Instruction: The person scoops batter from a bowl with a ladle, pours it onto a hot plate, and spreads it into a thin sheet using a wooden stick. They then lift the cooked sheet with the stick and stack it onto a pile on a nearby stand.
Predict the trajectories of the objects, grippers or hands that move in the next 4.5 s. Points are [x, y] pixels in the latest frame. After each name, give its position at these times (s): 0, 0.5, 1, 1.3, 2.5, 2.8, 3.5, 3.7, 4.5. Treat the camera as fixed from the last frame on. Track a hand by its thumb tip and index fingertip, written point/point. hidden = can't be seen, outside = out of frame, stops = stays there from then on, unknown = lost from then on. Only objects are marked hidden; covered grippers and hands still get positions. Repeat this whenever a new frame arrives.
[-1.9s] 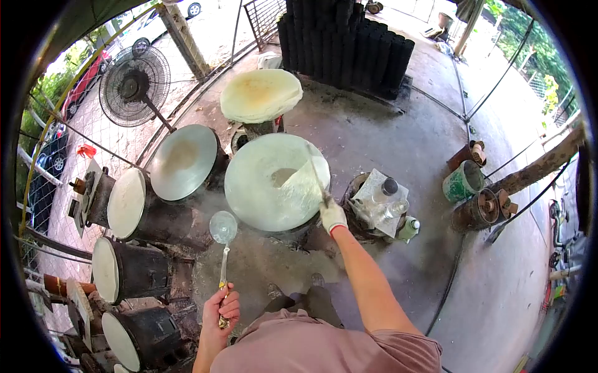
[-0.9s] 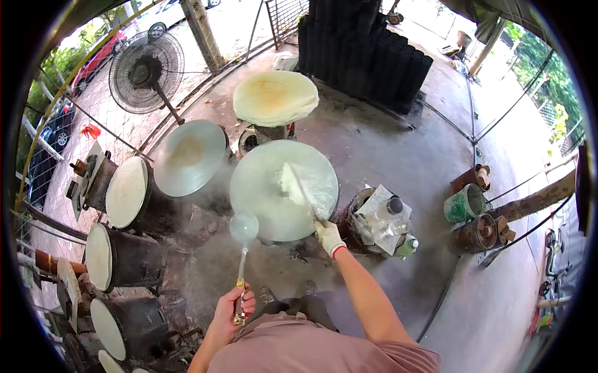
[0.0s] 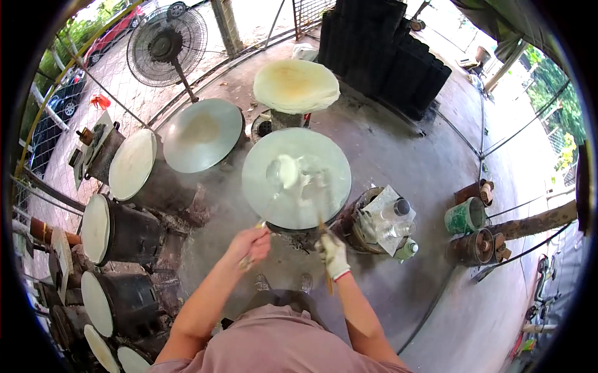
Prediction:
metal ladle: [266, 213] [232, 217] [195, 118] [198, 116] [161, 112] [154, 118] [133, 118] [123, 126] [111, 162]
flat wooden stick: [323, 231] [337, 218] [234, 148] [212, 141] [191, 118] [188, 121] [185, 126] [201, 112] [192, 109]
left hand: [265, 232]/[268, 232] [238, 238]/[235, 243] [188, 143]/[187, 142] [184, 136]/[184, 134] [144, 128]/[150, 119] [136, 136]/[142, 127] [131, 138]/[133, 135] [127, 143]/[128, 141] [117, 170]/[119, 170]
right hand: [324, 235]/[322, 229] [335, 226]/[335, 223] [229, 157]/[233, 156] [207, 151]/[215, 146] [189, 125]/[192, 127] [187, 128]/[191, 129] [191, 130]/[193, 134] [199, 116]/[201, 119] [198, 108]/[199, 112]

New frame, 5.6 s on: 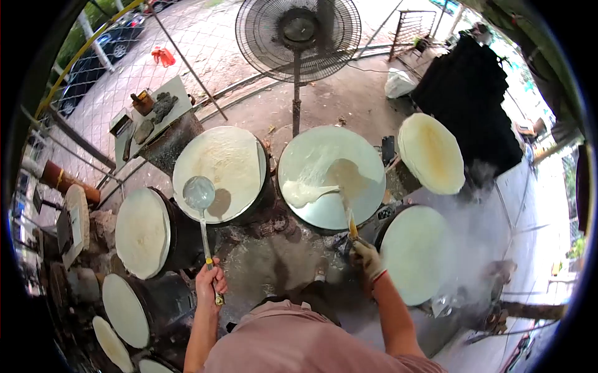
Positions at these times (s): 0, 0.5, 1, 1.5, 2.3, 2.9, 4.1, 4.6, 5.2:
metal ladle: [205, 238] [165, 256] [176, 261] [227, 268] [288, 249] [270, 237] [300, 249] [318, 223] [274, 252]
flat wooden stick: [352, 227] [284, 241] [295, 247] [353, 245] [384, 201] [372, 214] [372, 209] [333, 238] [320, 234]
left hand: [215, 268]/[217, 261] [171, 286]/[175, 280] [178, 291]/[183, 285] [231, 300]/[234, 291] [284, 288]/[290, 276] [262, 275]/[268, 265] [302, 271]/[301, 274] [327, 246]/[324, 248] [276, 276]/[280, 277]
right hand: [357, 244]/[350, 241] [273, 245]/[275, 245] [290, 254]/[289, 259] [349, 253]/[346, 256] [383, 215]/[386, 210] [372, 219]/[372, 215] [371, 211]/[368, 207] [335, 251]/[332, 253] [330, 248]/[327, 239]

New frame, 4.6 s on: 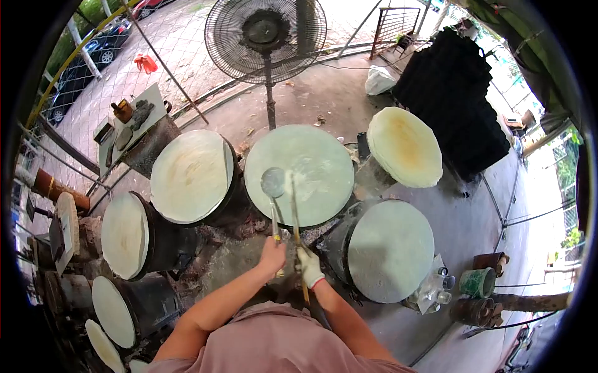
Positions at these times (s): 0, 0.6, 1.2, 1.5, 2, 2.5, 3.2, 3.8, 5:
metal ladle: [275, 219] [224, 246] [104, 289] [95, 301] [92, 270] [100, 245] [141, 240] [195, 206] outside
flat wooden stick: [297, 235] [282, 231] [129, 200] [121, 205] [161, 156] [218, 150] [339, 64] [387, 153] [195, 370]
round thin cooked sheet: [124, 235] [124, 235] [124, 235] [123, 237] [142, 189] [194, 177] [315, 144] [403, 145] [403, 145]
round thin cooked sheet: [191, 176] [191, 176] [191, 176] [191, 176] [191, 176] [215, 168] [288, 146] hidden hidden
left hand: [285, 242]/[282, 244] [227, 269]/[231, 271] [113, 299]/[114, 297] [102, 310]/[103, 307] [96, 281]/[97, 278] [102, 259]/[105, 257] [148, 254]/[152, 252] [197, 225]/[201, 222] outside
right hand: [299, 248]/[297, 250] [292, 245]/[290, 236] [128, 209]/[133, 206] [122, 209]/[129, 206] [154, 172]/[162, 171] [215, 166]/[224, 161] [328, 84]/[331, 81] [396, 156]/[397, 157] [205, 371]/[196, 363]

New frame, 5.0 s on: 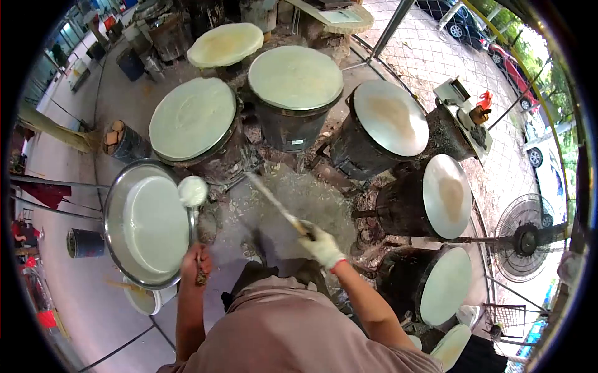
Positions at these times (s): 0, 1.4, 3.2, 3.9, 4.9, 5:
metal ladle: [195, 227] [258, 188] [292, 192] [294, 189] [163, 254] [162, 258]
flat wooden stick: [292, 220] [266, 217] [299, 214] [301, 210] [192, 203] [185, 208]
left hand: [197, 244]/[202, 247] [258, 207]/[263, 211] [293, 204]/[295, 208] [297, 202]/[298, 206] [175, 263]/[178, 266] [174, 267]/[177, 270]
right hand: [302, 239]/[305, 223] [347, 174]/[345, 177] [389, 214]/[389, 218] [387, 214]/[387, 216] [200, 207]/[203, 204] [194, 208]/[198, 204]

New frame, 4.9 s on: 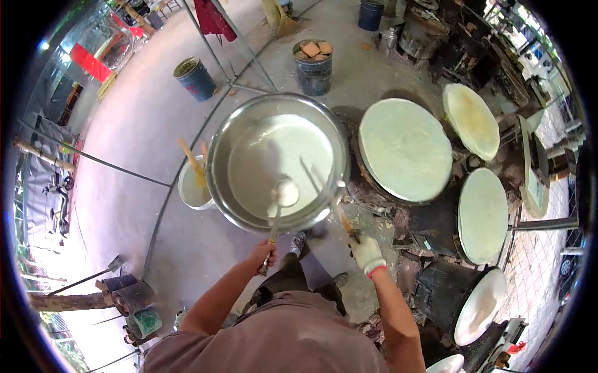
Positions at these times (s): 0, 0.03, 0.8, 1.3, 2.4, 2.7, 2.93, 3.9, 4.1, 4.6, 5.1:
metal ladle: [276, 224] [268, 221] [236, 127] [279, 151] outside outside outside outside outside [467, 370] [475, 364]
flat wooden stick: [348, 227] [338, 221] [278, 156] [357, 188] outside outside outside outside outside outside outside
left hand: [277, 245]/[276, 248] [270, 242]/[269, 245] [237, 154]/[233, 157] [273, 191]/[264, 193] outside outside outside [471, 363]/[471, 371] [475, 361]/[475, 369] [473, 357]/[473, 362] [464, 366]/[465, 364]
right hand: [351, 241]/[353, 237] [346, 234]/[349, 232] [280, 152]/[279, 157] [360, 205]/[358, 196] outside outside outside outside outside outside outside

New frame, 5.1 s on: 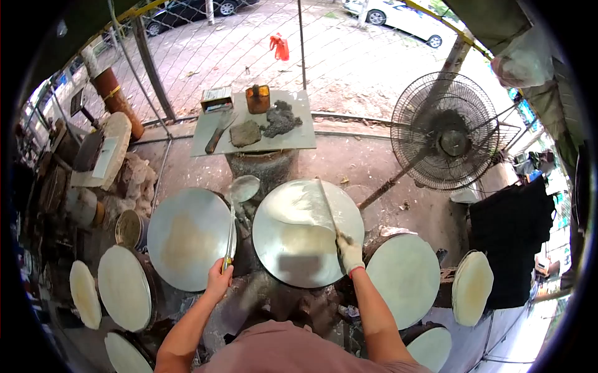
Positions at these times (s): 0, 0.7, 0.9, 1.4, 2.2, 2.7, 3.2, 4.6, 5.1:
metal ladle: [231, 233] [249, 267] [260, 290] [271, 301] [208, 299] [148, 321] [184, 340] [239, 332] [270, 333]
flat wooden stick: [335, 227] [333, 254] [334, 230] [327, 264] [258, 294] [276, 301] [286, 305] [341, 295] [346, 263]
left hand: [233, 268]/[232, 262] [253, 306]/[246, 297] [259, 329]/[253, 319] [268, 340]/[264, 332] [208, 336]/[206, 325] [160, 349]/[164, 345] [198, 367]/[198, 361] [241, 363]/[243, 356] [267, 358]/[269, 353]
right hand: [334, 240]/[332, 236] [349, 253]/[345, 255] [344, 238]/[340, 239] [340, 264]/[336, 263] [260, 305]/[258, 300] [270, 301]/[267, 301] [289, 316]/[292, 312] [340, 296]/[342, 288] [347, 271]/[345, 267]

